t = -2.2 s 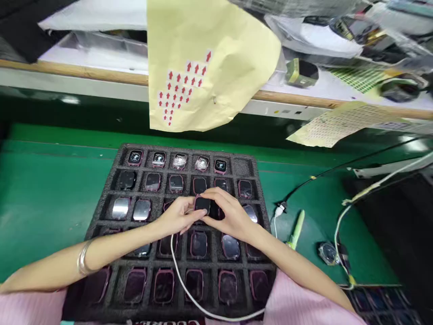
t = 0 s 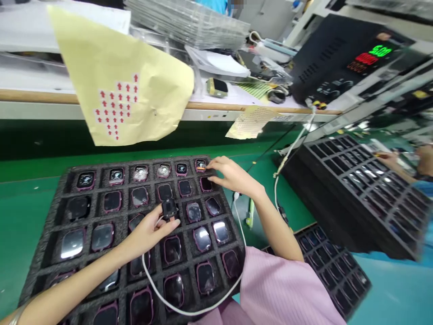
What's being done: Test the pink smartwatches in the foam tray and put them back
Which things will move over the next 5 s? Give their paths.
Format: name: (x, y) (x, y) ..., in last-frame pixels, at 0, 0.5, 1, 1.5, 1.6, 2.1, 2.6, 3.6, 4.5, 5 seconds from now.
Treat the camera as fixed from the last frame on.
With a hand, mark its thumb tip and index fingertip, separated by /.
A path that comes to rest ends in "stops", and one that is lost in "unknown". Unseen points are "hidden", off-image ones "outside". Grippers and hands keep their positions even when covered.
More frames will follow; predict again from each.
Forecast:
black charging dock with white cable: (169, 209) (172, 225) hidden hidden hidden hidden hidden (171, 225) (158, 248) hidden
pink smartwatch: (206, 184) (198, 197) (168, 222) (167, 225) (168, 225) (168, 225) (168, 225) (198, 188) (198, 194) (198, 198)
pink smartwatch: (185, 188) (185, 188) (185, 188) (185, 188) (185, 188) (185, 188) (185, 188) (185, 188) (183, 197) (158, 241)
left hand: (178, 220)/(179, 211) (181, 244)/(180, 232) (174, 227)/(174, 226) (173, 230)/(173, 228) (173, 229)/(173, 228) (174, 229)/(173, 227) (174, 229)/(174, 229) (177, 241)/(180, 229) (165, 275)/(168, 260) (163, 259)/(164, 249)
right hand: (208, 179)/(203, 170) (197, 206)/(195, 191) (172, 231)/(161, 217) (169, 235)/(163, 219) (170, 235)/(163, 219) (169, 235)/(164, 219) (168, 236)/(165, 218) (196, 196)/(197, 181) (180, 209)/(183, 196) (156, 258)/(148, 237)

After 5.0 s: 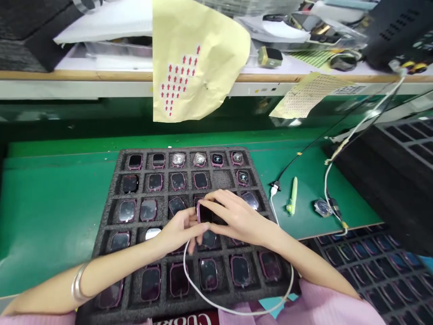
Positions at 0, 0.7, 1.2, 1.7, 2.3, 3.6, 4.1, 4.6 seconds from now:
black charging dock with white cable: hidden hidden hidden hidden hidden hidden (200, 208) (191, 210)
pink smartwatch: (204, 212) (202, 213) (200, 216) (199, 214) (200, 216) (202, 213) (222, 178) (222, 179)
left hand: (214, 223)/(211, 219) (210, 220)/(211, 218) (207, 222)/(209, 217) (207, 219)/(207, 214) (205, 219)/(209, 211) (207, 217)/(209, 214) (211, 218)/(207, 218) (200, 223)/(198, 219)
right hand: (206, 223)/(197, 206) (204, 222)/(196, 205) (202, 225)/(193, 209) (202, 223)/(193, 205) (201, 226)/(194, 203) (204, 224)/(198, 203) (222, 186)/(218, 170) (204, 190)/(199, 175)

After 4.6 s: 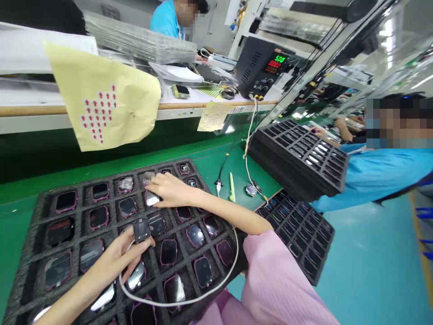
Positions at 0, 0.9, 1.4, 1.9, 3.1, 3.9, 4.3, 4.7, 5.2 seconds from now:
black charging dock with white cable: (141, 229) hidden hidden hidden (114, 239) (112, 231) (111, 227) hidden hidden
pink smartwatch: (152, 197) (139, 224) (139, 236) (136, 227) hidden (146, 192) stops
pink smartwatch: (127, 207) (127, 207) (127, 207) (127, 207) (125, 211) (116, 224) (114, 214) (113, 230) (106, 234)
left hand: (152, 238)/(152, 236) (144, 226)/(148, 226) (150, 240)/(147, 232) (145, 228)/(146, 228) (124, 245)/(128, 238) (119, 235)/(126, 226) (115, 236)/(125, 238) (119, 240)/(124, 232) (114, 234)/(115, 239)
right hand: (154, 205)/(147, 191) (144, 231)/(129, 220) (142, 244)/(132, 228) (138, 237)/(127, 221) (118, 225)/(121, 207) (118, 232)/(105, 219) (113, 226)/(103, 210) (119, 235)/(100, 224) (110, 241)/(93, 230)

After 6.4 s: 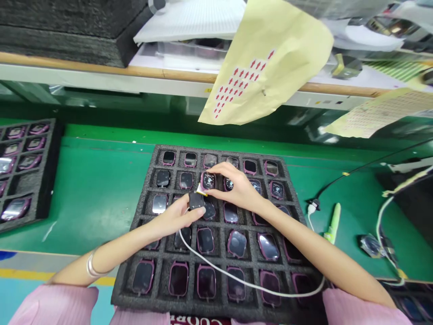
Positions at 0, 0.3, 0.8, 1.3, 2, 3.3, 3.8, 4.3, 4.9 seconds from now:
black charging dock with white cable: (196, 200) (181, 201) (180, 201) hidden hidden hidden hidden (155, 213) hidden
pink smartwatch: (186, 181) (186, 181) (188, 179) (184, 203) (179, 207) (179, 207) (177, 208) (179, 179) (175, 181)
dark smartwatch: (162, 178) (162, 178) (162, 178) (162, 178) (162, 178) (162, 178) (162, 178) (162, 178) (162, 215)
left hand: (207, 207)/(204, 204) (192, 209)/(187, 208) (188, 211)/(187, 207) (189, 215)/(191, 204) (184, 210)/(186, 207) (184, 212)/(187, 208) (185, 212)/(187, 206) (164, 227)/(168, 216) (163, 235)/(167, 217)
right hand: (206, 193)/(205, 178) (205, 186)/(203, 172) (188, 186)/(186, 176) (187, 209)/(177, 194) (181, 213)/(171, 197) (177, 216)/(174, 198) (177, 217)/(172, 199) (170, 184)/(167, 171) (162, 220)/(149, 205)

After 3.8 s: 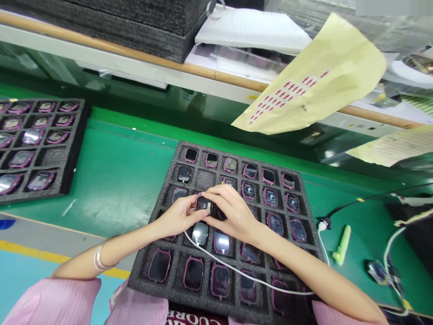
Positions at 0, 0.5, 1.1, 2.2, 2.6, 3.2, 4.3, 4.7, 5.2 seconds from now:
black charging dock with white cable: hidden (180, 208) hidden hidden hidden hidden (171, 220) hidden hidden
pink smartwatch: (204, 206) (206, 178) stops
dark smartwatch: (184, 173) (184, 173) (183, 211) (177, 209) (178, 210) (177, 210) (183, 171) stops
pink smartwatch: (179, 194) (179, 194) (179, 194) (179, 194) (179, 194) (179, 194) (182, 192) (174, 225) (173, 228)
left hand: (210, 211)/(210, 206) (190, 222)/(191, 213) (189, 230)/(190, 213) (182, 211)/(182, 212) (182, 212)/(183, 211) (182, 212)/(184, 211) (180, 242)/(182, 229) (182, 231)/(182, 229) (181, 229)/(181, 231)
right hand: (203, 215)/(201, 197) (194, 181)/(192, 168) (188, 216)/(177, 199) (179, 217)/(171, 200) (178, 218)/(172, 199) (177, 217)/(171, 200) (180, 207)/(177, 192) (176, 236)/(166, 218) (175, 237)/(166, 218)

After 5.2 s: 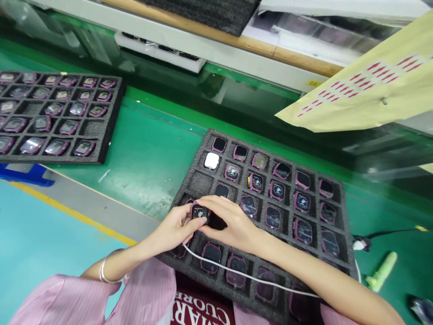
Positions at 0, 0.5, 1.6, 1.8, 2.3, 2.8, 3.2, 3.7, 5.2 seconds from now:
black charging dock with white cable: hidden hidden hidden hidden (186, 202) (209, 213) hidden hidden hidden
pink smartwatch: (200, 214) (201, 214) (200, 216) (200, 216) (202, 186) stops
pink smartwatch: (223, 190) (223, 190) (223, 190) (223, 190) (223, 192) (224, 193) (212, 218) (209, 215) (212, 217)
left hand: (208, 217)/(205, 219) (207, 217)/(206, 218) (206, 218)/(204, 220) (206, 219)/(204, 221) (201, 218)/(197, 206) (219, 235)/(218, 221) (220, 232)/(220, 212) (217, 222)/(218, 214) (217, 230)/(215, 218)
right hand: (201, 223)/(195, 203) (201, 223)/(196, 204) (201, 225)/(196, 206) (201, 226)/(196, 207) (205, 195)/(204, 179) (224, 204)/(224, 188) (218, 232)/(207, 211) (216, 225)/(204, 206) (215, 226)/(212, 206)

